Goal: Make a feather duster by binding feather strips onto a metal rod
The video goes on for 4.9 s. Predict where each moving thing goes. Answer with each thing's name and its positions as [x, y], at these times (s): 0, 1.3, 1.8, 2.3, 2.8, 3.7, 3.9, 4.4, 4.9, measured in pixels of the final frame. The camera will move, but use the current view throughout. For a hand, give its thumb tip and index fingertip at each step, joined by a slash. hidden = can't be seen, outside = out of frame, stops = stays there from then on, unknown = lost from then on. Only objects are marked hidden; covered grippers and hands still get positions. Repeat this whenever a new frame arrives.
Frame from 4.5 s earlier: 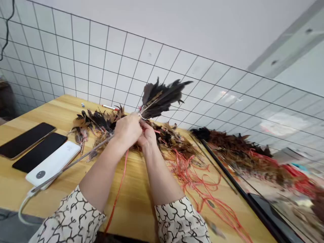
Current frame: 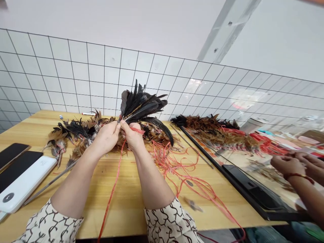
metal rod with black feather tuft: [130, 112] [121, 110] [126, 114] [125, 114] [130, 117] [127, 117] [127, 117] [127, 116] [121, 117]
red binding string: [117, 175] [127, 181] [123, 180] [122, 180] [123, 182] [121, 181] stops
left hand: [119, 124]/[119, 132] [109, 121]/[109, 126] [116, 124]/[114, 132] [120, 126]/[116, 132] [126, 130]/[115, 135] [120, 130]/[117, 133] [120, 131]/[115, 134] [120, 127]/[116, 133] [111, 130]/[109, 136]
right hand: [119, 119]/[127, 131] [120, 130]/[123, 131] [120, 122]/[122, 128] [117, 119]/[123, 122] [118, 125]/[120, 131] [116, 123]/[119, 130] [116, 124]/[119, 131] [116, 124]/[118, 124] [111, 124]/[116, 125]

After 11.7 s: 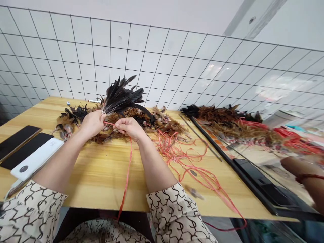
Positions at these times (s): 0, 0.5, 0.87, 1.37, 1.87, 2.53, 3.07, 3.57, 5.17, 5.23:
metal rod with black feather tuft: [111, 106] [111, 105] [110, 105] [113, 107] [113, 109] [114, 112] [119, 133] [114, 115] [115, 126] [109, 118]
red binding string: [129, 166] [134, 170] [116, 166] [100, 162] [105, 162] [94, 165] [83, 175] hidden hidden [77, 177]
right hand: [114, 124]/[114, 128] [115, 126]/[113, 130] [109, 126]/[112, 127] [108, 120]/[111, 121] [110, 122]/[111, 125] [119, 117]/[119, 121] [110, 120]/[119, 126] unknown

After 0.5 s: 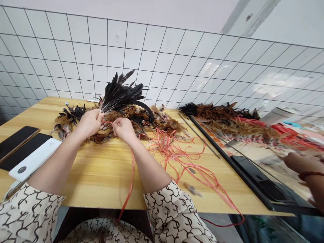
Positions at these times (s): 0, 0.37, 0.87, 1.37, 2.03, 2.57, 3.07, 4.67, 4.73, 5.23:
metal rod with black feather tuft: [109, 105] [108, 104] [111, 106] [111, 108] [112, 111] [117, 132] [111, 114] [112, 125] [107, 117] [103, 115]
red binding string: [133, 169] [115, 165] [98, 162] [103, 161] [92, 165] [82, 175] hidden hidden [75, 177] [84, 171]
right hand: [113, 125]/[111, 129] [107, 125]/[110, 126] [106, 119]/[109, 120] [109, 121]/[110, 125] [117, 116]/[118, 120] [108, 120]/[117, 125] unknown

